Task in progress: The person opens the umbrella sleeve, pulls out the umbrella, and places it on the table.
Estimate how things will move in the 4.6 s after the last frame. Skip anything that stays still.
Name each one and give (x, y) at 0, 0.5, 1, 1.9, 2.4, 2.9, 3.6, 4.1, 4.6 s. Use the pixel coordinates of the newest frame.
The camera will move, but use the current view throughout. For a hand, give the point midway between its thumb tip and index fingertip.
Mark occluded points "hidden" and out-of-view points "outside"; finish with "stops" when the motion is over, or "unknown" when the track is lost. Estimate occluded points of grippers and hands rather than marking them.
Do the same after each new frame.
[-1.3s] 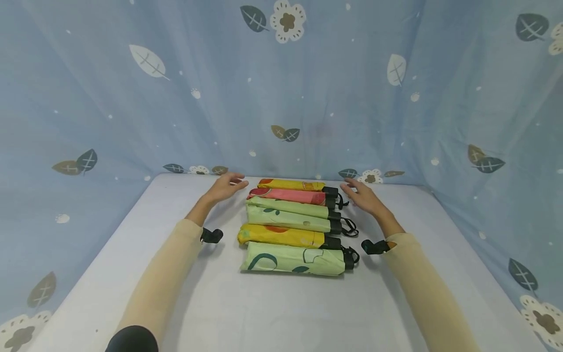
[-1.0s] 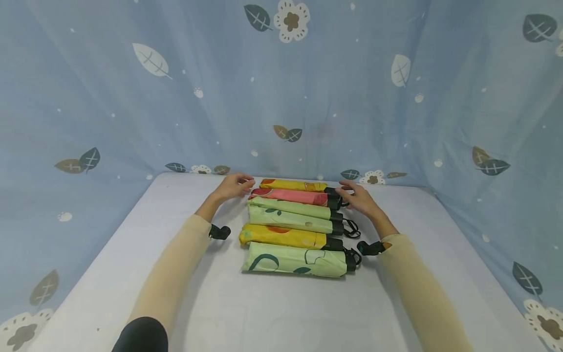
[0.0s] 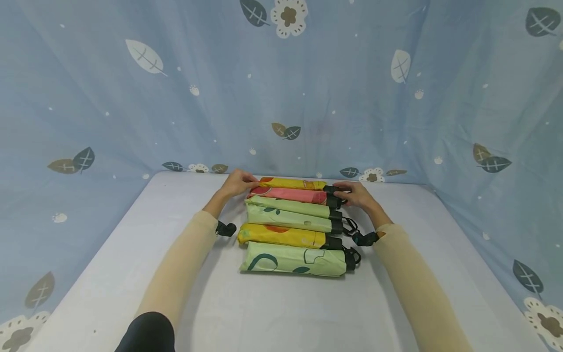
black folding umbrella with pink tip: (330, 189) (331, 189) (331, 188) (332, 189) (332, 189) (335, 189) (339, 189) (341, 190) (345, 191)
right hand: (333, 189) (334, 189) (332, 190) (333, 190) (334, 190) (336, 190) (346, 190) (351, 191) (360, 192)

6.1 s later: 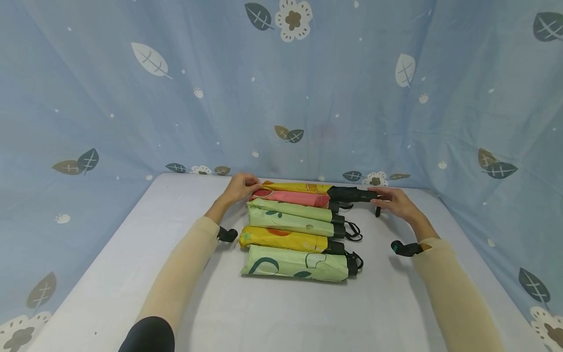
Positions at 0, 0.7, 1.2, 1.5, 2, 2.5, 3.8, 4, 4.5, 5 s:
black folding umbrella with pink tip: (353, 195) (365, 197) (371, 199) (372, 199) (374, 199) (376, 198) (375, 199) (375, 199) (372, 200) (378, 199)
right hand: (371, 195) (385, 196) (393, 199) (397, 200) (406, 202) (415, 203) stops

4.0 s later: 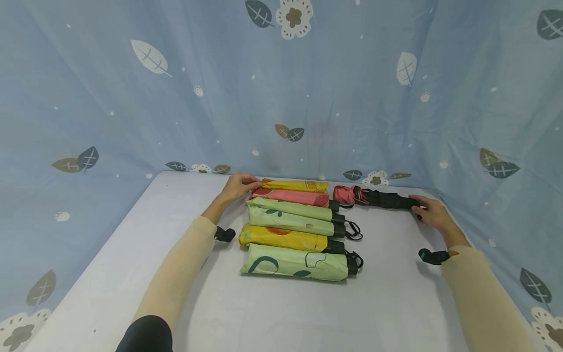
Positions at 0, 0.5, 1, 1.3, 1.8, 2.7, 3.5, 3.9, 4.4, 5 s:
left hand: (258, 184) (254, 185) (250, 191) (250, 194) (247, 199) (249, 196) stops
right hand: (413, 202) (413, 202) (412, 201) (411, 194) (393, 185) (359, 195) (340, 202) (336, 204) stops

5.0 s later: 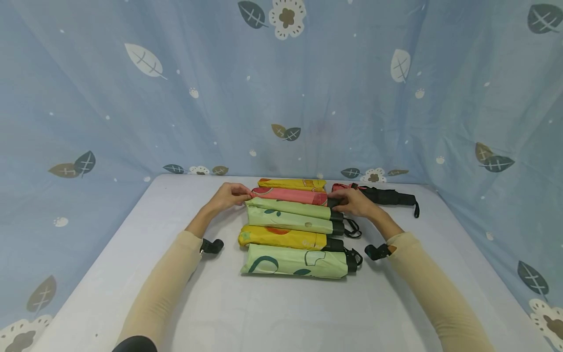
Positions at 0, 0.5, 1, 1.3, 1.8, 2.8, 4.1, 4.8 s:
black folding umbrella with yellow tip: (334, 202) (334, 202) (337, 203) (340, 202) (347, 202) (358, 204) (373, 206) (380, 208)
right hand: (330, 204) (330, 204) (334, 204) (340, 204) (352, 205) (375, 206) (406, 213) (416, 215)

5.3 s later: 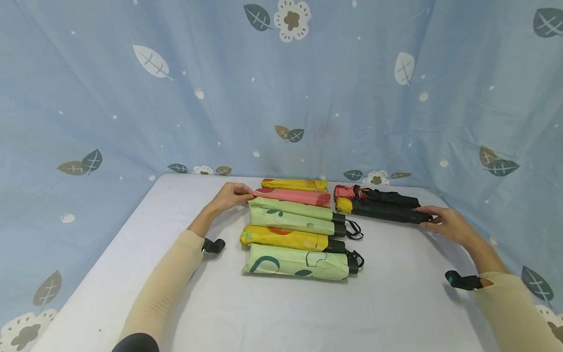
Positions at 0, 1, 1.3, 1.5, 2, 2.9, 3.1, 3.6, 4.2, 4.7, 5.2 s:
right hand: (420, 219) (414, 218) (417, 219) (419, 219) (417, 216) (375, 214) (365, 218) (349, 218) (339, 217) stops

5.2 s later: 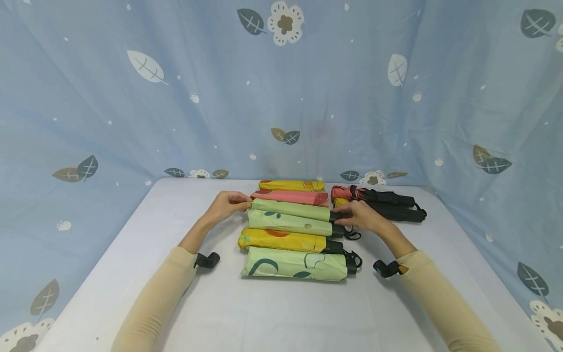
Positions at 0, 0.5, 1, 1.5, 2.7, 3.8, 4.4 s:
black folding umbrella with pink trim: (337, 216) (337, 216) (338, 215) (340, 215) (349, 217) (360, 219) (368, 219)
right hand: (333, 218) (333, 219) (333, 219) (335, 219) (354, 219) (375, 222) (388, 222)

